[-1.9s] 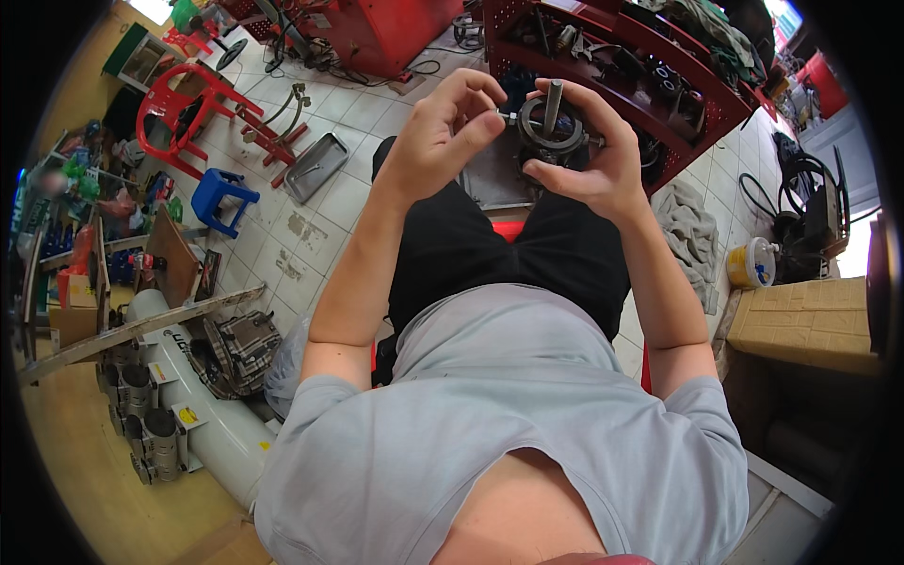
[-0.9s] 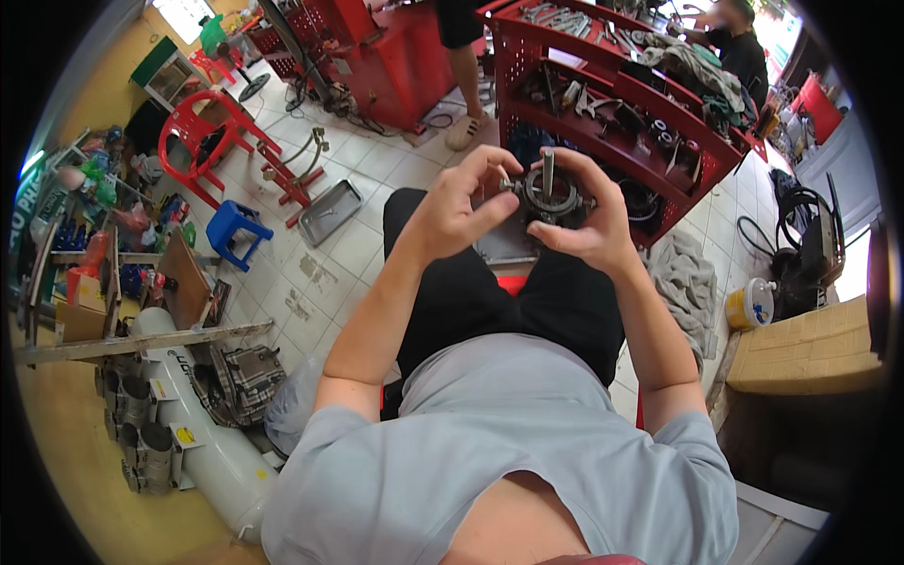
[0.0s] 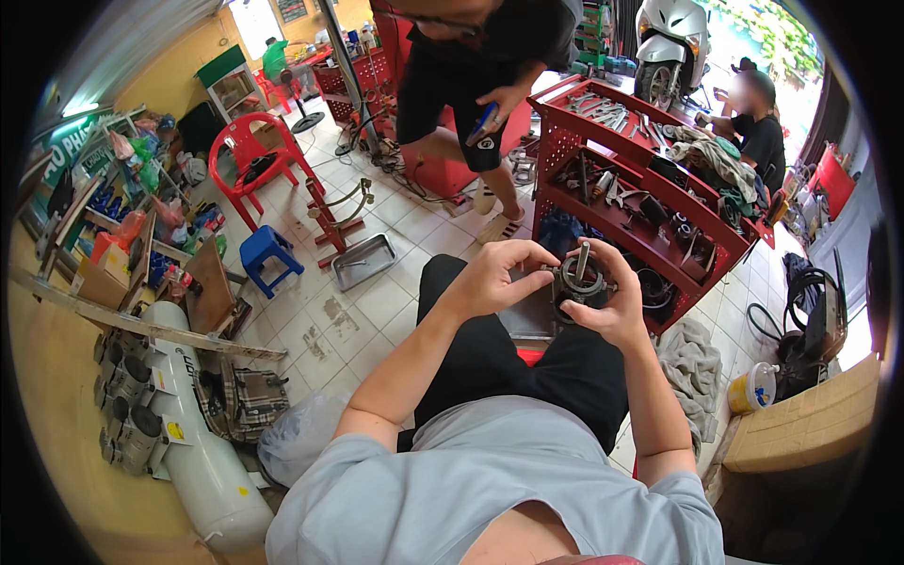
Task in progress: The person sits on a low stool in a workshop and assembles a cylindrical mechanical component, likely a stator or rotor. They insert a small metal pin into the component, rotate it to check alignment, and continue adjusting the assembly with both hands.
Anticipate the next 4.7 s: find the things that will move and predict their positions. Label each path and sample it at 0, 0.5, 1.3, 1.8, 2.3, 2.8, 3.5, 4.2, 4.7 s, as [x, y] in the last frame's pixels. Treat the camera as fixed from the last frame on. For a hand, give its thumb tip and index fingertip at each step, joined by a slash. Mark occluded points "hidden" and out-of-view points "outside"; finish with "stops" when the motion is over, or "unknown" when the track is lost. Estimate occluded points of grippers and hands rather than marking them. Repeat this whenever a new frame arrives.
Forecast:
left hand: [546, 278]/[550, 265] [540, 274]/[545, 261] [534, 264]/[534, 264] [554, 261]/[548, 265] [550, 265]/[548, 259] [547, 265]/[542, 264] [555, 278]/[551, 260] [543, 280]/[539, 269] [544, 271]/[542, 262]

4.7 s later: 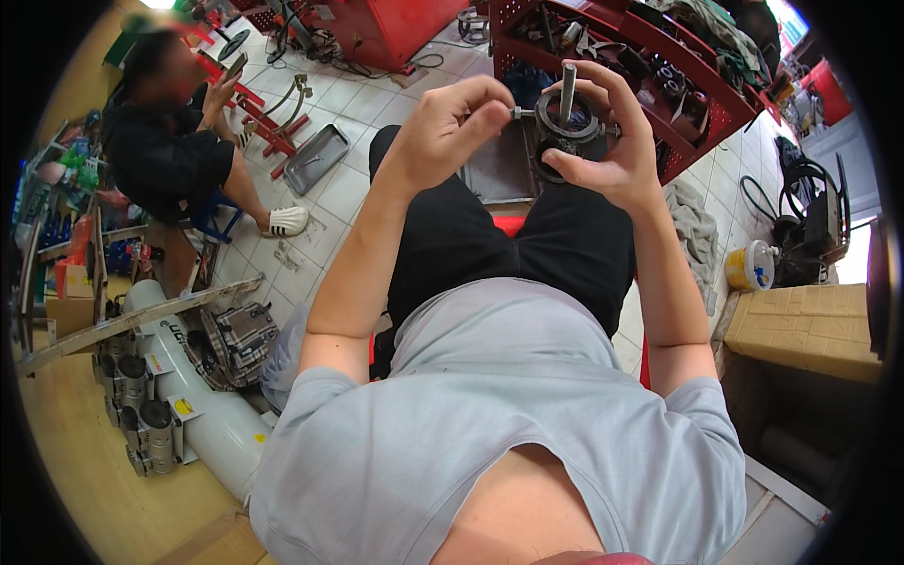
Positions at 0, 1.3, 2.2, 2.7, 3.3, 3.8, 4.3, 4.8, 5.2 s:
left hand: [508, 122]/[504, 112] [504, 101]/[499, 125] [515, 110]/[519, 103] [500, 96]/[495, 142] [510, 115]/[521, 98] [509, 106]/[513, 110] [500, 119]/[505, 106] [496, 119]/[503, 100] [499, 106]/[501, 113]
right hand: [545, 160]/[568, 63] [546, 153]/[559, 99] [545, 145]/[562, 92] [545, 165]/[553, 119] [557, 156]/[565, 119] stops

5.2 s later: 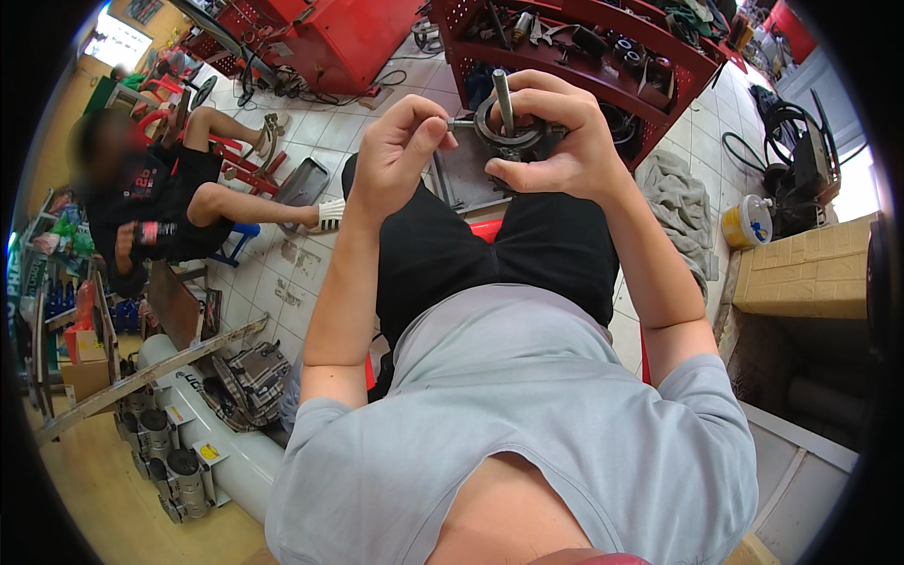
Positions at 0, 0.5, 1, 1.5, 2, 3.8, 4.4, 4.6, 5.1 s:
cylindrical metal assembly with central rod: [510, 130] [512, 125] [509, 131] [512, 125] [512, 127] [481, 114] [491, 122] stops
small silver bolt: [459, 124] [456, 119] [458, 124] [457, 116] [431, 103] [454, 90] [469, 101] stops
left hand: [437, 121]/[444, 126] [427, 108]/[450, 101] [432, 108]/[447, 129] [446, 123]/[445, 100] [401, 91]/[429, 103] [443, 91]/[450, 90] [465, 102]/[466, 97] stops
right hand: [497, 172]/[498, 115] [500, 166]/[502, 114] [496, 171]/[498, 118] [499, 163]/[502, 115] [499, 164]/[500, 115] [460, 95]/[460, 81] [481, 91]/[483, 105] [477, 95]/[477, 106] [478, 96]/[476, 104]

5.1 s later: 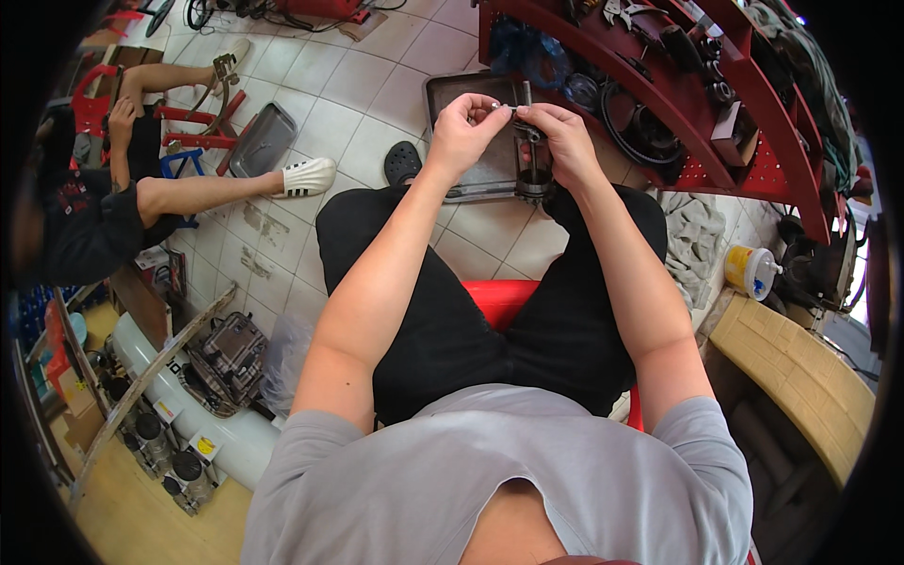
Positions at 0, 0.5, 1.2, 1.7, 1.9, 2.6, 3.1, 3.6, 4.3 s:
left hand: [502, 117]/[498, 104] [500, 113]/[493, 105] [488, 100]/[488, 110] [485, 96]/[484, 106] [484, 97]/[484, 105] [477, 92]/[482, 102] stops
right hand: [524, 107]/[517, 115] [528, 106]/[520, 113] [520, 131]/[505, 103] [518, 134]/[505, 114] [517, 134]/[505, 115] [518, 139]/[503, 104] [520, 134]/[507, 112] [524, 132]/[507, 98] [525, 113]/[516, 108]

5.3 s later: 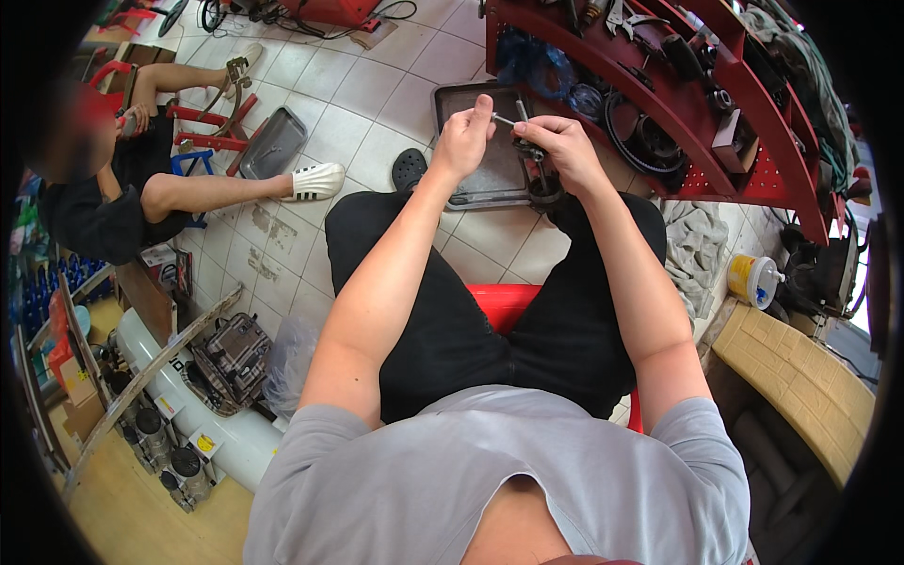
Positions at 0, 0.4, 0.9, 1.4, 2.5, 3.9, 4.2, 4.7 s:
left hand: [489, 107]/[492, 124] [497, 109]/[501, 116] [498, 109]/[491, 136] [497, 113]/[503, 117] [485, 105]/[482, 127] [481, 127]/[483, 142] [492, 183]/[486, 188] [465, 207]/[465, 208]
right hand: [519, 126]/[514, 132] [526, 123]/[520, 128] [523, 124]/[518, 130] [528, 122]/[521, 129] [523, 129]/[521, 129] [522, 118]/[521, 115] [533, 127]/[532, 129] [537, 132]/[537, 131]

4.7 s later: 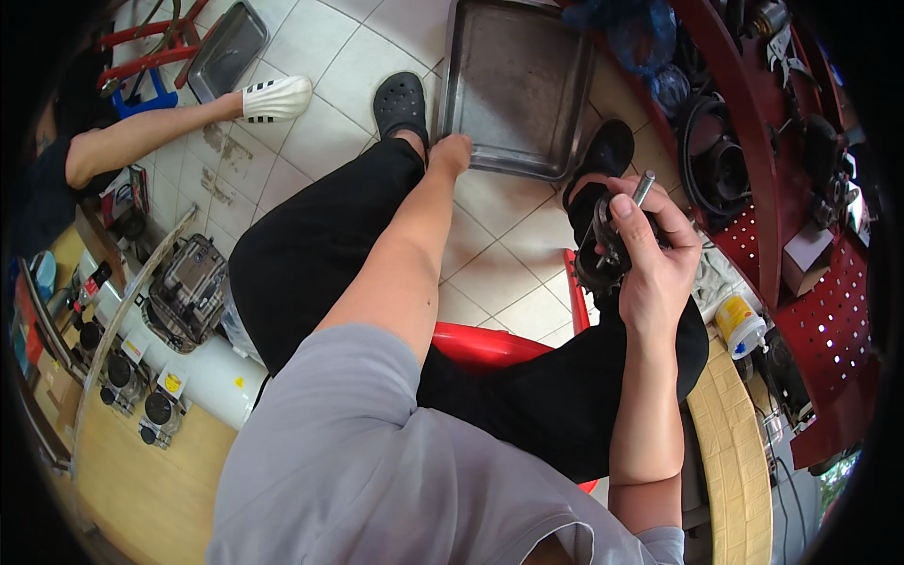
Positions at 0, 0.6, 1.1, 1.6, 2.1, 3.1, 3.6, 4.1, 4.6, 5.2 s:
cylindrical metal assembly with central rod: [607, 243] [600, 248] [524, 356] [537, 307] [536, 284] [536, 271] [531, 257] [525, 249] stops
small silver bolt: hidden hidden [594, 307] [589, 303] [584, 299] [588, 297] [579, 276] [573, 282] [578, 272] [574, 274]
left hand: [463, 149]/[463, 149] [581, 61]/[613, 86] [567, 375]/[573, 321] [564, 332]/[562, 288] [568, 313]/[562, 274] [566, 304]/[564, 269] [559, 287]/[557, 255] [556, 281]/[552, 243] stops
right hand: [612, 201]/[612, 190] [717, 204]/[639, 143] [641, 293]/[596, 266] [608, 295]/[576, 310] [607, 297]/[585, 290] [609, 300]/[589, 299] [588, 275]/[583, 270] [586, 281]/[579, 271] [614, 260]/[592, 256] [596, 262]/[577, 275]

